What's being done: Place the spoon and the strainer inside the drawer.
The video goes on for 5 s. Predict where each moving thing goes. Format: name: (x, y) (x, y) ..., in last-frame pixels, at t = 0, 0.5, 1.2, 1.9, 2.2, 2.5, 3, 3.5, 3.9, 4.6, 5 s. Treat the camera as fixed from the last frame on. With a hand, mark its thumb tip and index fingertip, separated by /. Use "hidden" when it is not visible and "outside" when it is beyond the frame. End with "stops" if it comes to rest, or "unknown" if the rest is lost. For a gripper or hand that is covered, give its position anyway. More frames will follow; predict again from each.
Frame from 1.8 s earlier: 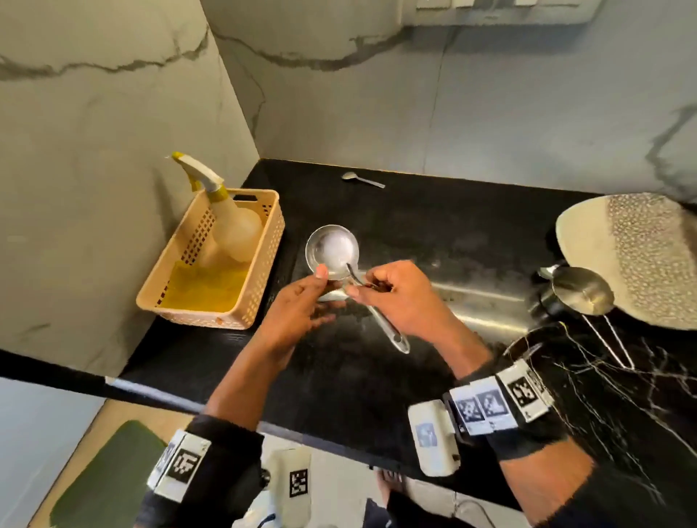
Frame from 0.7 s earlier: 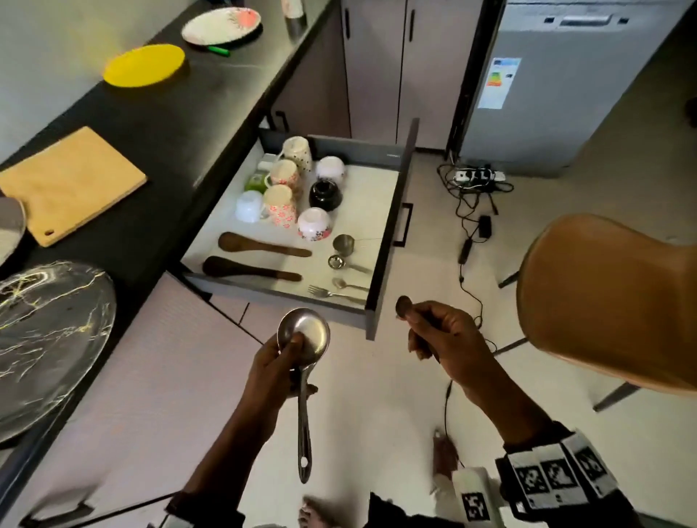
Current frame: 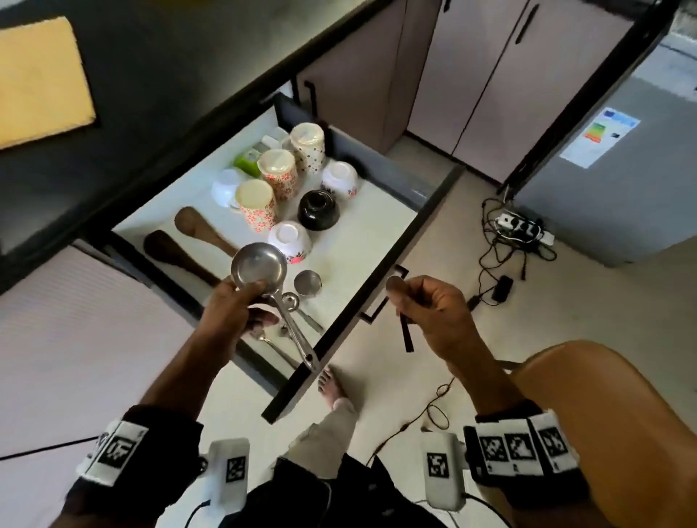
steel ladle with flat handle: (267, 281) (290, 248) (265, 289) (288, 245) (321, 228) (332, 233) (331, 242) stops
small steel spoon: (402, 316) (333, 214) (338, 274) (335, 278) (335, 278) (335, 278) (335, 278) (335, 278) (335, 278) (335, 278) hidden
left hand: (265, 284)/(266, 283) (287, 248)/(278, 251) (263, 287)/(252, 296) (285, 243)/(275, 248) (321, 231)/(308, 233) (322, 232)/(307, 236) (296, 228)/(263, 232) (284, 235)/(258, 245) (280, 237)/(259, 249) (271, 243)/(254, 249) (131, 366)/(127, 364)
right hand: (393, 299)/(394, 301) (327, 204)/(328, 200) (322, 265)/(331, 264) (302, 228)/(291, 224) (312, 208)/(317, 209) (324, 212)/(332, 214) (326, 219)/(317, 222) (324, 219)/(317, 218) (322, 220)/(312, 214) (290, 213)/(290, 204) (125, 342)/(121, 326)

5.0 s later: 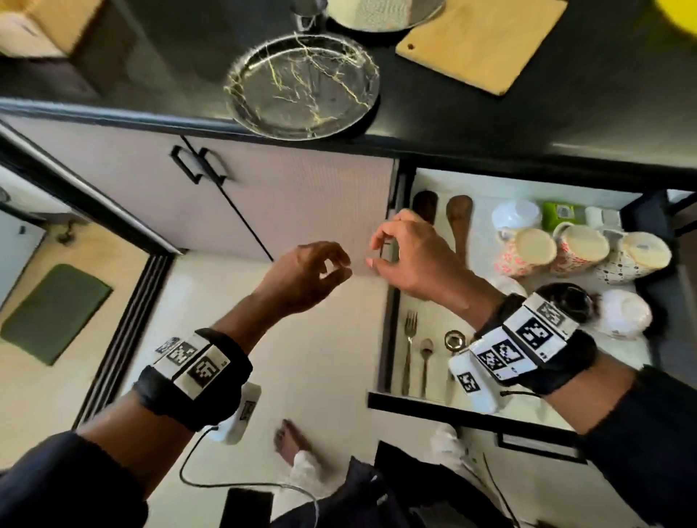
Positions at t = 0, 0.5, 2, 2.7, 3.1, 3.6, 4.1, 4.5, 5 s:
small steel spoon: hidden outside outside outside outside (263, 55) (367, 389) (473, 419) (568, 360)
steel strainer cup with wire handle: (308, 14) (308, 14) outside (95, 4) (119, 15) (237, 92) (372, 311) (453, 318) (464, 302)
left hand: (358, 274)/(356, 269) (158, 219)/(161, 205) outside outside outside (204, 56)/(219, 62) (333, 310)/(356, 313) (449, 322)/(442, 323) (477, 297)/(461, 296)
right hand: (376, 261)/(384, 249) (213, 188)/(224, 180) outside outside outside (261, 45)/(264, 74) (370, 402)/(363, 391) (484, 412)/(489, 404) (570, 339)/(574, 332)

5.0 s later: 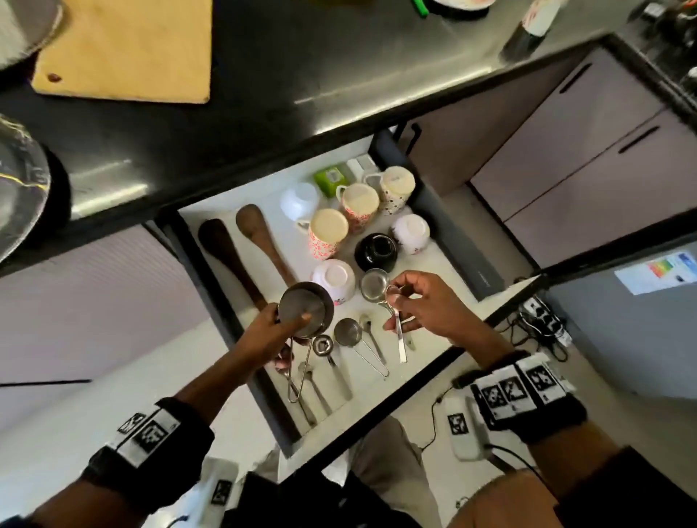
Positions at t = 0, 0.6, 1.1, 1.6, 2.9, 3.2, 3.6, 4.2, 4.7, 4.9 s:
steel strainer cup with wire handle: (305, 310) (287, 304) (297, 303) (315, 299) (414, 277) (415, 272) (419, 266) (432, 270) (435, 265) (436, 263)
left hand: (309, 313)/(297, 314) (291, 310)/(275, 309) (301, 307)/(281, 312) (318, 303)/(301, 304) (385, 292)/(365, 291) (386, 293)/(366, 291) (385, 295)/(366, 293) (383, 298)/(363, 295) (374, 296)/(353, 290) (371, 292)/(351, 287)
right hand: (390, 305)/(389, 295) (378, 305)/(379, 306) (382, 308)/(378, 309) (384, 313)/(377, 312) (419, 263)/(415, 262) (421, 259)/(415, 254) (429, 255)/(426, 249) (422, 262)/(416, 251) (427, 241)/(420, 240) (428, 237)/(421, 236)

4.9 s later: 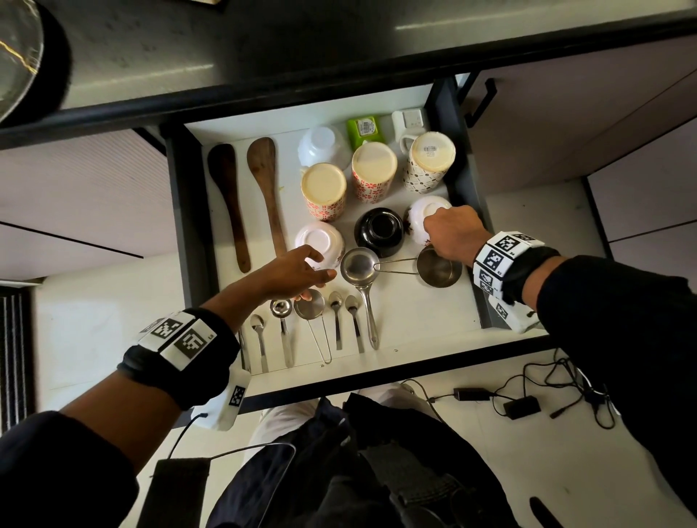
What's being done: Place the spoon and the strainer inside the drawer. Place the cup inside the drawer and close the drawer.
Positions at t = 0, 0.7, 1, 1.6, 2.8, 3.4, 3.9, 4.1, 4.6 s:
small steel spoon: hidden outside outside outside outside outside outside outside (280, 369)
left hand: (333, 274)/(322, 261) (193, 218)/(192, 213) outside outside outside outside outside outside (262, 360)/(262, 355)
right hand: (439, 233)/(435, 229) (265, 190)/(273, 176) outside outside outside outside outside outside (276, 379)/(288, 360)

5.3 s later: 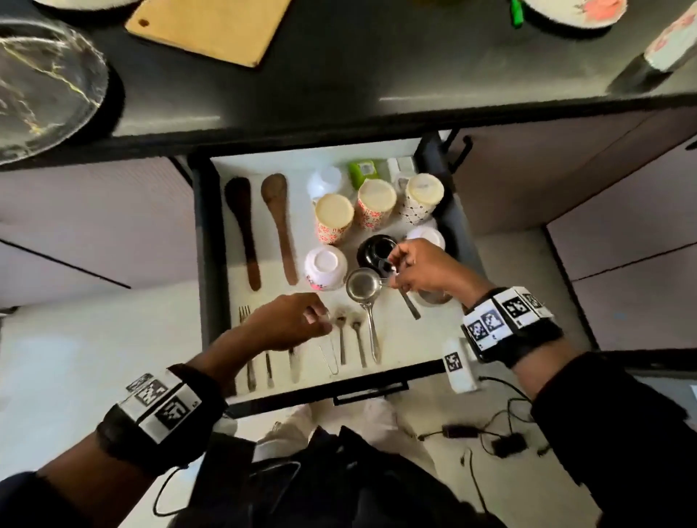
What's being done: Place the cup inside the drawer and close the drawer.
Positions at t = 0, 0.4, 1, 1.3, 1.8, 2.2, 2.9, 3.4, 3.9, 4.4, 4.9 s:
small steel spoon: (403, 292) (380, 286) (398, 327) stops
white mug with red flowers: (673, 44) (673, 44) (673, 44) (673, 44) (673, 44) (673, 44) (679, 45) (648, 57) (511, 186) (401, 312) (416, 305)
left hand: (333, 325)/(327, 313) (307, 335)/(289, 317) (354, 353)/(334, 322) (361, 338)/(341, 305) (372, 330)/(354, 299) (436, 179)/(426, 154) (566, 107)/(553, 73) (564, 107)/(552, 72) (615, 180)/(593, 96) (483, 335)/(469, 265) (478, 351)/(466, 281)
right hand: (394, 286)/(390, 270) (378, 271)/(373, 260) (397, 308)/(401, 310) (397, 313)/(405, 310) (408, 299)/(403, 297) (479, 190)/(478, 185) (681, 52)/outside (688, 26)/outside (655, 126)/(588, 141) (484, 269)/(464, 287) (491, 289)/(461, 314)

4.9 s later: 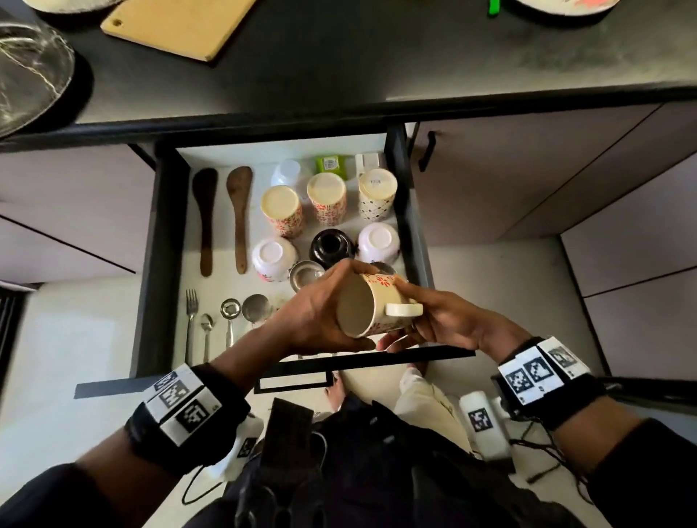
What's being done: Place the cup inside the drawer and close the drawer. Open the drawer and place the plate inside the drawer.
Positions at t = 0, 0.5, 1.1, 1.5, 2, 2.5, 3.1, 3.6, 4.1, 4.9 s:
white mug with red flowers: (376, 305) (380, 293) (380, 324) (378, 328) (360, 224) (360, 224) (360, 224) (360, 224) hidden hidden
kitchen drawer with black handle: (285, 261) (285, 261) (285, 261) (285, 261) (285, 261) (284, 221) (284, 199) (282, 173) (302, 164) (285, 168)
left hand: (370, 348)/(369, 274) (310, 347)/(308, 322) (288, 338)/(286, 330) (290, 336)/(287, 331) (281, 328)/(275, 336) (280, 277)/(274, 283) (305, 237)/(282, 171) (298, 158)/(273, 107) (280, 136)/(276, 104) (292, 224)/(296, 204)
right hand: (395, 284)/(373, 310) (377, 319)/(378, 263) (386, 343)/(338, 311) (384, 349)/(340, 310) (359, 323)/(364, 285) (361, 263)/(373, 224) (352, 193)/(379, 148) (341, 125)/(363, 85) (346, 130)/(363, 87) (335, 145)/(361, 92)

